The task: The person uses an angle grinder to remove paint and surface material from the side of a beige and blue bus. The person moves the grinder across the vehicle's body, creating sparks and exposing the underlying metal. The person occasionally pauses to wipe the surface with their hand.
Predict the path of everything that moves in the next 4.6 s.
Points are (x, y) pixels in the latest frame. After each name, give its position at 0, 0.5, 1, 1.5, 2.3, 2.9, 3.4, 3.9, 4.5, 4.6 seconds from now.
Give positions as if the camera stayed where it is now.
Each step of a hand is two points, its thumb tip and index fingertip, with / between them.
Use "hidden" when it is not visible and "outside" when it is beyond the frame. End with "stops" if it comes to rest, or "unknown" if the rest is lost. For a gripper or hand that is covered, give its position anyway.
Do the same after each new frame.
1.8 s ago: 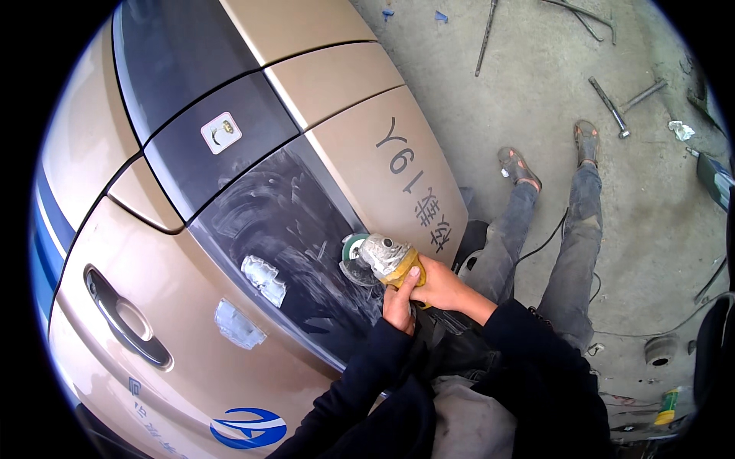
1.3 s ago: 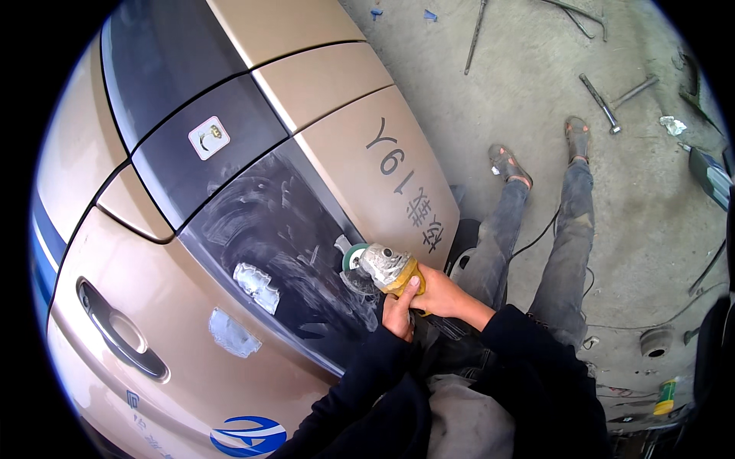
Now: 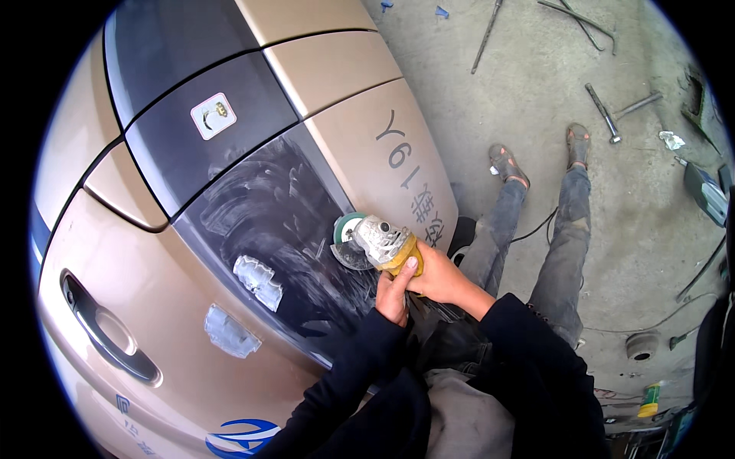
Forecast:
yellow angle grinder with green disc: (388, 247) (393, 264) (389, 250) (391, 262) (382, 239) (385, 238) (384, 259) (380, 252) (378, 250) (382, 260)
left hand: (411, 263)/(412, 251) (415, 270)/(412, 257) (412, 264)/(410, 251) (412, 270)/(409, 257) (405, 256)/(401, 243) (407, 253)/(406, 243) (402, 266)/(402, 252) stops

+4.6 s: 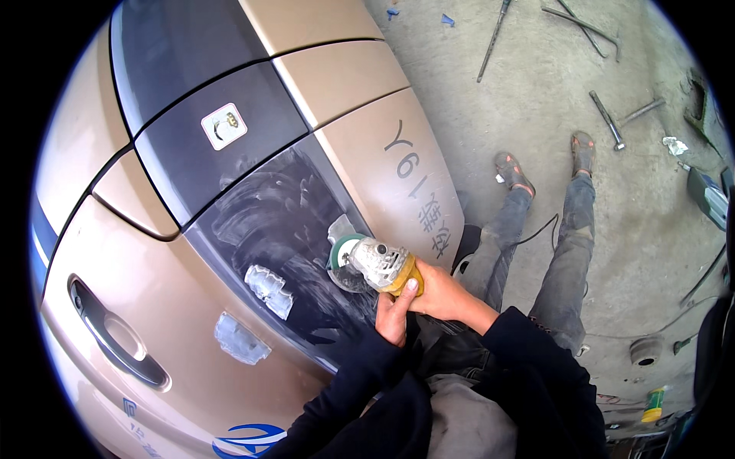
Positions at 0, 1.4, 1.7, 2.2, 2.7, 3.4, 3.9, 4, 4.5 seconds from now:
yellow angle grinder with green disc: (390, 270) (407, 292) (408, 291) (412, 282) (395, 255) (390, 234) (432, 184) (444, 187) (486, 198)
left hand: (412, 283)/(407, 267) (425, 299)/(422, 285) (427, 299)/(425, 285) (431, 293)/(430, 278) (416, 268)/(414, 255) (411, 251)/(409, 237) (321, 196)/(291, 150) (324, 197)/(297, 147) (322, 228)/(305, 172)
right hand: (398, 296)/(402, 259) (414, 315)/(417, 279) (415, 314)/(418, 279) (419, 309)/(422, 278) (404, 285)/(406, 251) (397, 267)/(401, 230) (426, 227)/(432, 187) (436, 229)/(444, 185) (478, 243)/(486, 197)

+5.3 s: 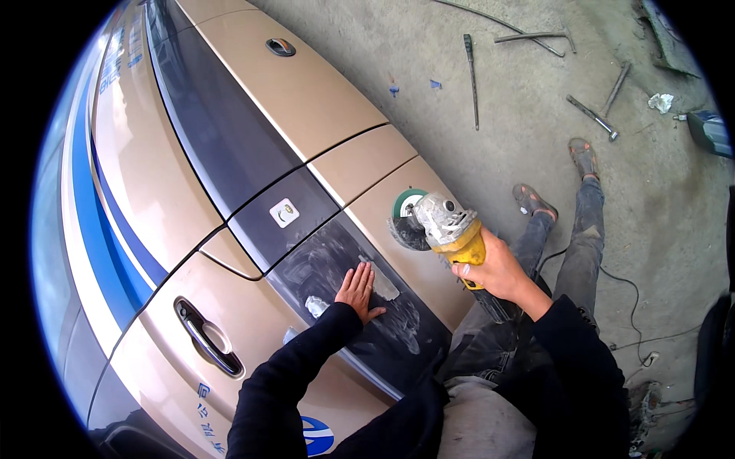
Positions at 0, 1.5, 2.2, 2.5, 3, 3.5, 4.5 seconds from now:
yellow angle grinder with green disc: (454, 234) (469, 238) (440, 247) (399, 262) (392, 269) (397, 275) (413, 290)
left hand: (384, 307)/(368, 267) (377, 269)/(350, 236) (423, 313)/(418, 292) (411, 271)/(416, 263) (404, 269)/(409, 262) (411, 275)/(412, 268) (429, 290)/(427, 282)
right hand: (455, 267)/(460, 234) (470, 272)/(474, 234) (442, 276)/(448, 246) (406, 285)/(414, 263) (397, 288)/(402, 263) (404, 292)/(409, 269) (418, 305)/(420, 280)

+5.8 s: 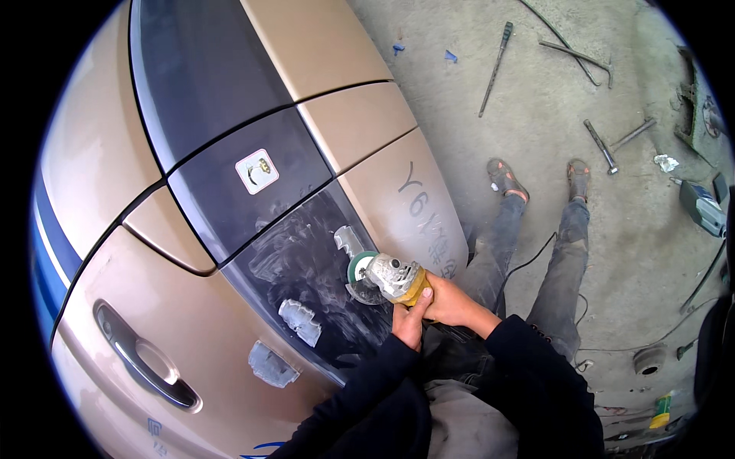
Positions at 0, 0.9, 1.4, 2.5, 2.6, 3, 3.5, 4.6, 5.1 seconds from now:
yellow angle grinder with green disc: (403, 282) (399, 280) (398, 288) (400, 275) (391, 266) (389, 253) (387, 260) (385, 242) (387, 251)
left hand: (424, 287)/(416, 273) (420, 286)/(414, 272) (423, 295)/(415, 281) (423, 283)/(413, 268) (417, 277)/(409, 262) (411, 269)/(406, 254) (410, 265)/(404, 251) (407, 256)/(401, 243) (409, 258)/(402, 244)
right hand: (409, 300)/(410, 267) (407, 303)/(407, 271) (408, 310)/(408, 276) (407, 297)/(408, 264) (401, 292)/(402, 258) (399, 288)/(398, 253) (397, 285)/(396, 250) (393, 274)/(397, 241) (395, 276)/(399, 244)

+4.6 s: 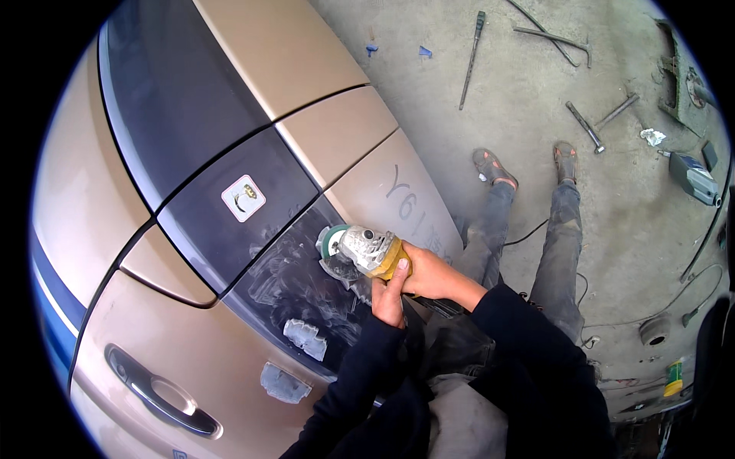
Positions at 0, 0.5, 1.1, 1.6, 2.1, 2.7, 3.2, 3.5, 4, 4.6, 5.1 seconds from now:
yellow angle grinder with green disc: (378, 254) (381, 262) (381, 266) (370, 255) (375, 273) (375, 278) (375, 271) (381, 287) (379, 279) (387, 277) (377, 254)
left hand: (401, 265)/(394, 252) (403, 267)/(395, 253) (403, 269)/(392, 256) (395, 267)/(389, 255) (398, 275)/(390, 262) (398, 281)/(390, 267) (399, 281)/(391, 266) (405, 291)/(394, 276) (403, 287)/(397, 272) (410, 289)/(402, 274) (398, 258)/(390, 244)
right hand: (390, 283)/(390, 251) (392, 286)/(392, 253) (390, 287)/(387, 252) (385, 290)/(381, 253) (387, 295)/(383, 259) (386, 301)/(380, 264) (389, 300)/(384, 263) (394, 308)/(388, 272) (393, 304)/(389, 269) (399, 306)/(395, 271) (389, 279)/(384, 245)

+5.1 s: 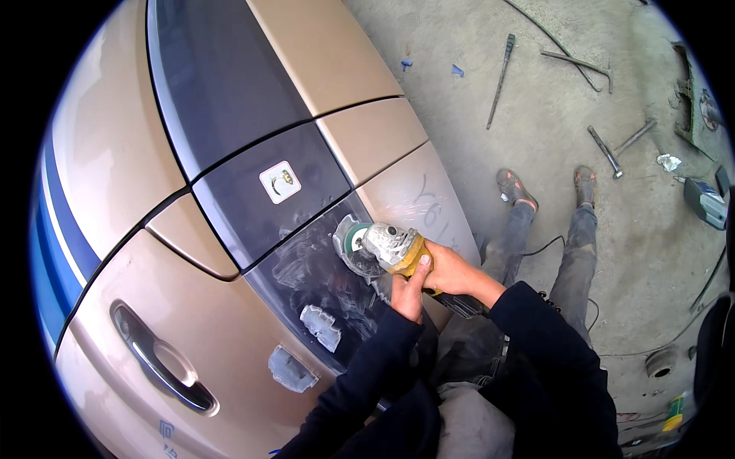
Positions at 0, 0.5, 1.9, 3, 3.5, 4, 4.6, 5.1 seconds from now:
yellow angle grinder with green disc: (402, 251) (397, 239) (395, 246) (396, 231) (390, 259) (386, 256) (382, 253) (385, 267)
left hand: (422, 256)/(415, 244) (420, 249)/(415, 238) (416, 250)/(409, 241) (416, 244)/(413, 235) (412, 264)/(403, 251) (409, 265)/(402, 253) (406, 264)/(398, 250) (410, 274)/(399, 261)
right hand: (411, 276)/(408, 244) (410, 268)/(407, 236) (402, 269)/(401, 237) (406, 264)/(404, 232) (399, 281)/(398, 246) (397, 284)/(396, 249) (395, 283)/(394, 249) (399, 292)/(395, 257)

